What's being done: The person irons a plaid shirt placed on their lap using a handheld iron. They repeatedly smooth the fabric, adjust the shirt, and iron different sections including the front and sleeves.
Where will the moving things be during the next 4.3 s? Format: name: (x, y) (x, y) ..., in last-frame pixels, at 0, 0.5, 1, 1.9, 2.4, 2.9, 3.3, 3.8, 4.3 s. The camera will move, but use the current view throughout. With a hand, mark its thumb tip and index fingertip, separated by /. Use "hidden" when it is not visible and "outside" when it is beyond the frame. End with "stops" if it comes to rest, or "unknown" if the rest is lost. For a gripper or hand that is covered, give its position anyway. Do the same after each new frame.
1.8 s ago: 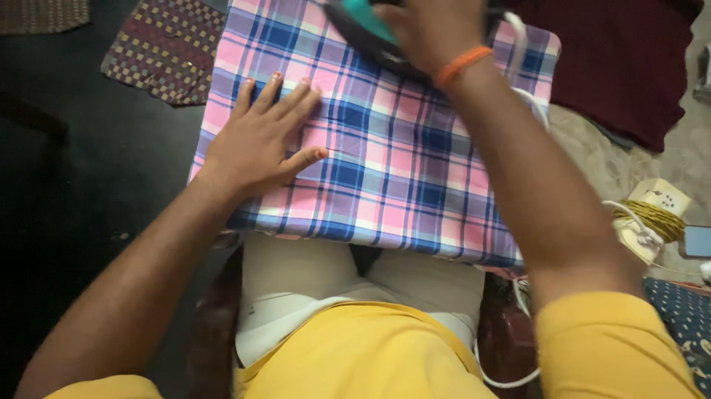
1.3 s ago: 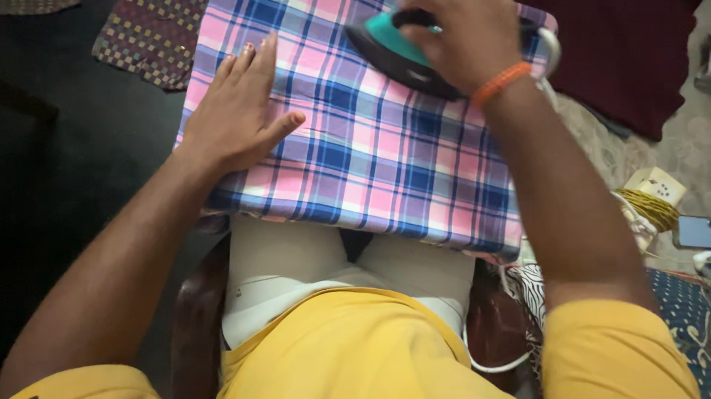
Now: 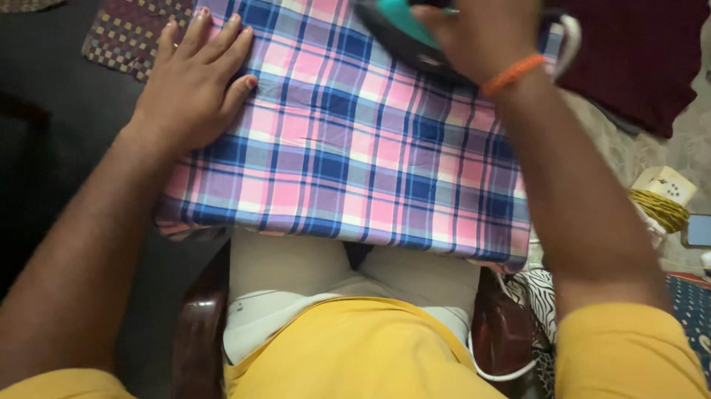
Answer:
teal and black iron: (444, 35) hidden hidden (432, 152) (331, 115) (399, 130) (310, 122) (460, 141) (414, 147)
left hand: (251, 79)/(244, 29) (248, 71)/(241, 23) (232, 106)/(227, 67) (263, 192)/(246, 148) (293, 211)/(281, 169) (297, 222)/(287, 182) (291, 229)/(284, 193) (280, 167)/(265, 167) (281, 110)/(278, 67)

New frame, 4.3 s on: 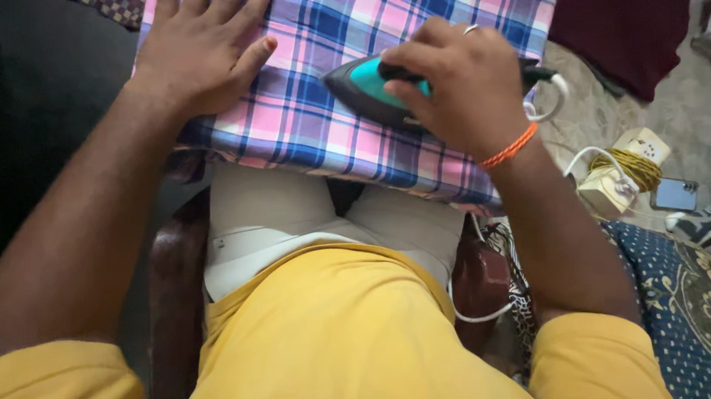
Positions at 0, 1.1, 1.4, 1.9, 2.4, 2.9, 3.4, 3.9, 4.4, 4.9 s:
teal and black iron: (413, 94) (455, 147) (446, 128) (465, 110) (390, 88) (310, 79) (475, 110) (421, 110) (439, 122) (487, 140)
left hand: (264, 44)/outside (258, 43)/outside (301, 60)/(294, 2) (317, 112)/(293, 19) (254, 58)/outside (80, 14)/outside (115, 13)/outside (237, 68)/outside (189, 46)/outside (235, 66)/outside
right hand: (397, 90)/(400, 67) (440, 150)/(444, 122) (421, 114)/(427, 92) (446, 104)/(451, 79) (357, 82)/(360, 58) (272, 71)/(275, 47) (433, 104)/(440, 80) (382, 103)/(394, 78) (398, 127)/(407, 102) (443, 149)/(452, 119)

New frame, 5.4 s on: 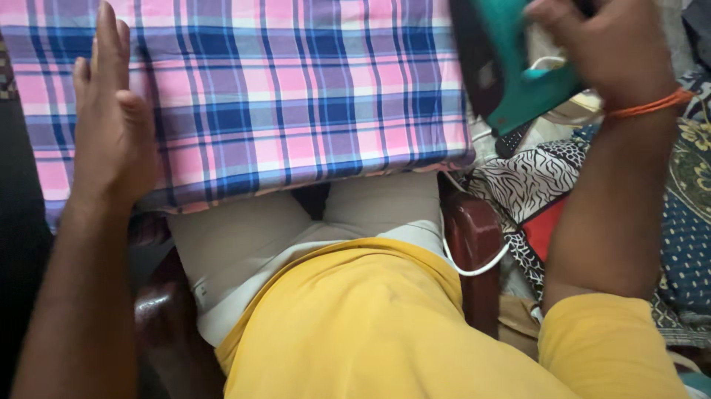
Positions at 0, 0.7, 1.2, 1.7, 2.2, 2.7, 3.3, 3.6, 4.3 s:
teal and black iron: (517, 55) (563, 1) (574, 3) (568, 19) stops
pink and blue plaid shirt: (242, 55) (242, 55) (242, 55) (242, 55) (260, 44) (229, 39) (163, 35) (192, 34) (158, 31)
left hand: (134, 108)/(100, 18) (121, 102)/(90, 7) (78, 89)/outside outside/(5, 91) (130, 165)/(152, 169) outside outside outside outside
right hand: (534, 27)/(549, 12) (579, 7)/(597, 13) (562, 17)/(604, 32) (559, 40)/(608, 41) (464, 68)/(449, 67) (478, 64)/(459, 58) (506, 39)/(499, 29) (504, 49)/(497, 42) (478, 62)/(487, 43)

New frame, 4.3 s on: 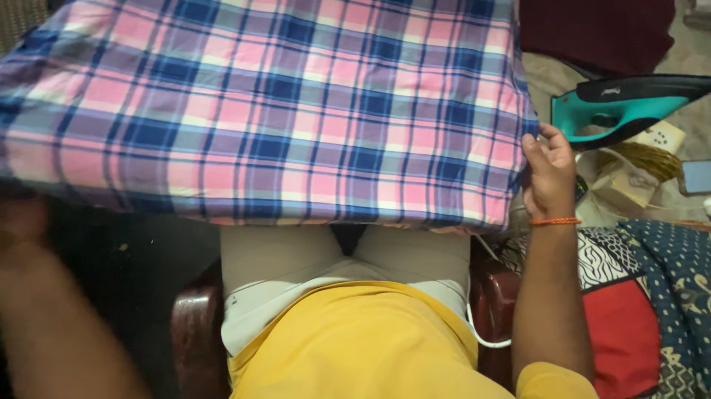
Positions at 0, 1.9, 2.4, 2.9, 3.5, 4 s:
pink and blue plaid shirt: (272, 102) (326, 91) (321, 96) (318, 94) stops
right hand: (526, 139)/(535, 123) (405, 200)/(437, 122) (412, 187)/(443, 121) (410, 44)/outside (478, 45)/outside (587, 131)/(632, 139)

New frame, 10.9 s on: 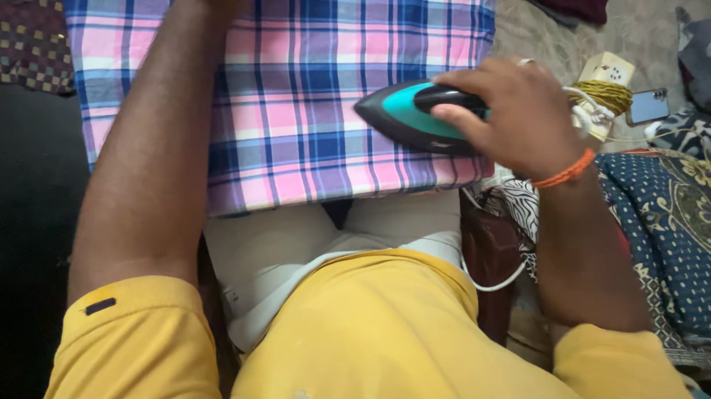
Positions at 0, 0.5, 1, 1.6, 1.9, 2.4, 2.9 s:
teal and black iron: (444, 116) (424, 87) (371, 147) (412, 140) (351, 130) (450, 111) (476, 100)
right hand: (438, 112)/(439, 82) (414, 80)/(419, 49) (363, 155)/(362, 120) (400, 147)/(402, 113) (334, 146)/(332, 108) (443, 96)/(460, 72) (487, 61)/(479, 23)

